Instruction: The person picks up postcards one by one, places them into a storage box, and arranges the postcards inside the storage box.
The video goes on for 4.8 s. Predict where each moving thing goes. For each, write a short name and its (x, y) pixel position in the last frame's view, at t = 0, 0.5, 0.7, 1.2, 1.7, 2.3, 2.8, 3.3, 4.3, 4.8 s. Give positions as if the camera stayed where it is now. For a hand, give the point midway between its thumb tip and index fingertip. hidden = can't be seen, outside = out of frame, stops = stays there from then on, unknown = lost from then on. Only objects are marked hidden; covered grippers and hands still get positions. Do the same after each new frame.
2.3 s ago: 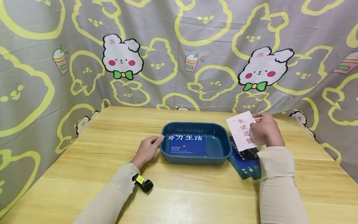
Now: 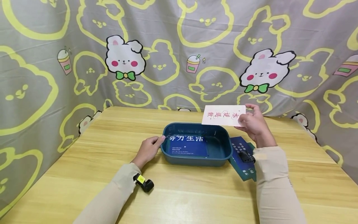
pink postcard with red characters: (224, 115) (215, 118) (209, 120) (201, 128) (195, 135) (190, 140) (189, 142) (189, 144) stops
right hand: (244, 111) (235, 115) (229, 117) (218, 122) (210, 128) (205, 133) (204, 136) (204, 138) (232, 131) (247, 147)

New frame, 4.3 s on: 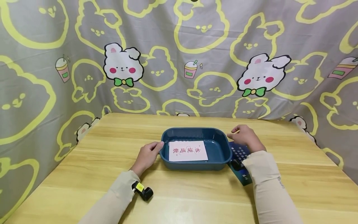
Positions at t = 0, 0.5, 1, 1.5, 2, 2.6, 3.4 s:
blue postcard with three lines of white text: (241, 154) (247, 159) (249, 152) (250, 149) (255, 147) (260, 144) (265, 140)
right hand: (231, 135) (246, 150) (246, 149) (247, 140) (249, 135) (249, 133) (253, 129)

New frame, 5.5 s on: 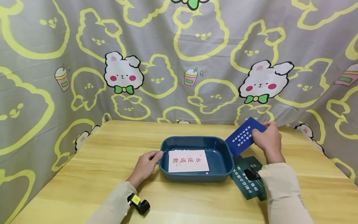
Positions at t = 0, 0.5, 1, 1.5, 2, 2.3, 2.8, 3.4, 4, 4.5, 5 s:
blue postcard with three lines of white text: (246, 136) (246, 131) (243, 127) (233, 123) (221, 129) (216, 131) (205, 136) (194, 144) (187, 156) (186, 160) (186, 161)
right hand: (262, 129) (264, 125) (265, 123) (254, 124) (241, 128) (234, 130) (221, 135) (211, 144) (205, 157) (206, 163) (208, 162)

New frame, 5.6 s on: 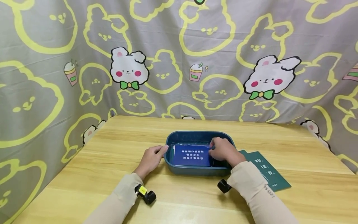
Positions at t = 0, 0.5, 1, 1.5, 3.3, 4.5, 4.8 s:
green postcard with two lines of white text: (245, 156) (245, 156) (245, 156) (245, 156) hidden (261, 136) (261, 134)
right hand: (211, 151) (218, 140) (235, 131) (244, 145) unknown

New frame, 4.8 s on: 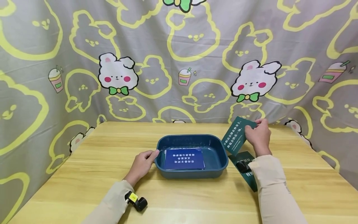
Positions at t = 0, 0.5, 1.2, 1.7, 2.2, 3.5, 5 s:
green postcard with two lines of white text: (239, 135) (236, 125) (229, 122) (218, 124) (212, 124) (195, 146) (184, 158)
right hand: (255, 125) (253, 124) (246, 124) (236, 126) (232, 126) (211, 141) (199, 154)

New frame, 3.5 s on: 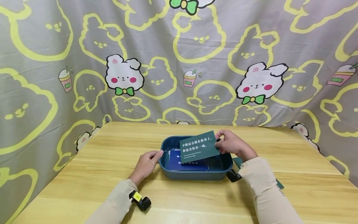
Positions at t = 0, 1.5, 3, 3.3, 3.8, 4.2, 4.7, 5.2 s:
green postcard with two lines of white text: (199, 147) (188, 159) stops
green postcard with three lines of white text: (258, 173) (258, 173) (258, 173) (258, 173) (258, 173) (258, 173) (255, 170) (250, 165)
right hand: (215, 143) (203, 155) (206, 161) (206, 159) (214, 142) (243, 144) (248, 157) (243, 151)

